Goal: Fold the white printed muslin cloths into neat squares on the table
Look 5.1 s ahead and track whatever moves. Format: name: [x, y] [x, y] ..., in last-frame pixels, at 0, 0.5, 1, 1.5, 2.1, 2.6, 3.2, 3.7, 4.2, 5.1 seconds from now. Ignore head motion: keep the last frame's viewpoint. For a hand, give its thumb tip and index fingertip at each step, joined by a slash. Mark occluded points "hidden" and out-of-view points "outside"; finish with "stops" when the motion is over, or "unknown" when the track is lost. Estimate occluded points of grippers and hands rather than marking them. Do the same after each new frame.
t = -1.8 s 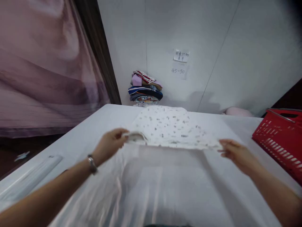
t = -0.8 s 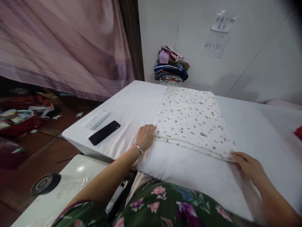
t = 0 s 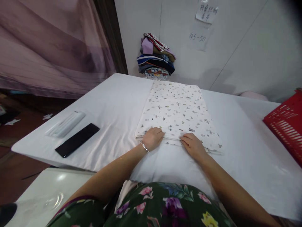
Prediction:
left hand: [163, 137]/[164, 137] [162, 140]/[163, 140] [163, 140]/[162, 139] [163, 135]/[161, 136] [164, 137]/[162, 136] [162, 133]/[166, 133] [162, 141]/[162, 140] [161, 141]/[161, 142] [159, 143]/[161, 144] [144, 143]/[145, 142]
right hand: [183, 141]/[179, 140] [184, 142]/[181, 143] [185, 146]/[180, 143] [189, 141]/[182, 138] [184, 141]/[181, 140] [185, 139]/[183, 138] [182, 145]/[181, 144] [184, 144]/[182, 145] [183, 145]/[180, 141] [188, 146]/[183, 143]

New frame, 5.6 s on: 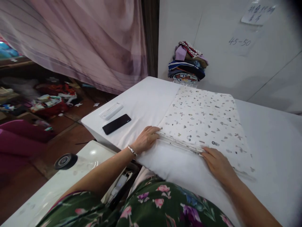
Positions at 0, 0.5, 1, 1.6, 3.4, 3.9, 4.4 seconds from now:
white printed muslin cloth: [206, 121] [205, 123] [204, 123] [205, 123] [193, 118] [192, 118] [194, 119]
left hand: [155, 138]/[159, 139] [156, 138]/[160, 138] [157, 137]/[154, 133] [156, 136]/[157, 133] unknown
right hand: [206, 157]/[201, 155] [165, 144]/[165, 135] [163, 137]/[161, 137] [161, 140]/[160, 136] [251, 161]/[258, 162] [244, 162]/[251, 162] [242, 168]/[250, 171]

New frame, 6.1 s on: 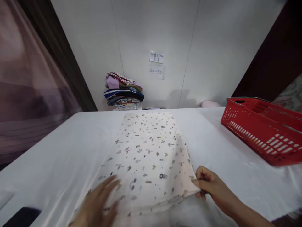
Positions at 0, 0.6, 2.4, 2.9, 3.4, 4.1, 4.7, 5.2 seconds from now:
white printed muslin cloth: [146, 154] [144, 150] [121, 154] [118, 151] [142, 142] [154, 123] [160, 150] [158, 149]
left hand: [115, 202]/[118, 183] [164, 166]/[168, 166] unknown
right hand: [193, 180]/[201, 182] [183, 153]/[179, 159] [166, 135]/[165, 134] [174, 126]/[176, 127] [216, 105]/[218, 107] [214, 117]/[217, 118] [213, 163]/[218, 163] [214, 164]/[216, 159]

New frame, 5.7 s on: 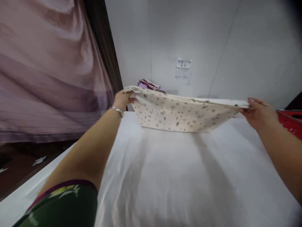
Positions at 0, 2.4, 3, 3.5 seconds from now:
white printed muslin cloth: [179, 113] [188, 112] [178, 113] [176, 134]
left hand: [134, 91]/[133, 91] [100, 79]/[101, 74] [121, 69]/[120, 64] [124, 143]/[127, 136]

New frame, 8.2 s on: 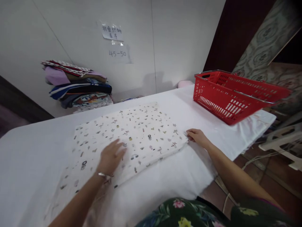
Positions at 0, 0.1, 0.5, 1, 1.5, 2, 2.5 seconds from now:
white printed muslin cloth: [124, 139] [124, 140] [125, 148] [127, 149] stops
left hand: [123, 149]/[122, 145] [147, 155]/[146, 148] [165, 151]/[165, 150] [163, 147]/[163, 148] [166, 147]/[170, 137] [173, 135]/[170, 137] [173, 142]/[172, 142]
right hand: [187, 131]/[186, 134] [187, 135]/[186, 138] [188, 137]/[187, 139] [186, 144]/[182, 138] [186, 139]/[182, 134] [178, 142]/[180, 129] [190, 140]/[186, 134]

